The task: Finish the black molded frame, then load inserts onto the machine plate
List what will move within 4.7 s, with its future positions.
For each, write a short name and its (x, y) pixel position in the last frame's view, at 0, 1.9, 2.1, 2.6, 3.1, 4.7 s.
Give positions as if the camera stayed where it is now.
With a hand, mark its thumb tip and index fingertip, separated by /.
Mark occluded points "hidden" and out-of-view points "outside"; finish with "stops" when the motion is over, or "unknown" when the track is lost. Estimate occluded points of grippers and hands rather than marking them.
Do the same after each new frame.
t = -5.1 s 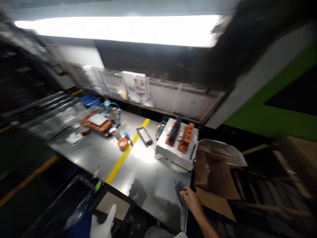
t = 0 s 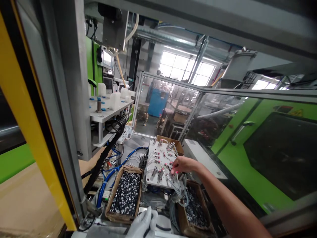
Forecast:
handful of small metal inserts: (147, 231) (154, 219) (152, 221) (156, 220) (160, 219) (149, 226)
left hand: (156, 208)/(156, 216) (156, 202)/(156, 199) (153, 200)/(154, 200) (155, 201)/(159, 205) (156, 195)/(161, 199) (153, 204)/(153, 206)

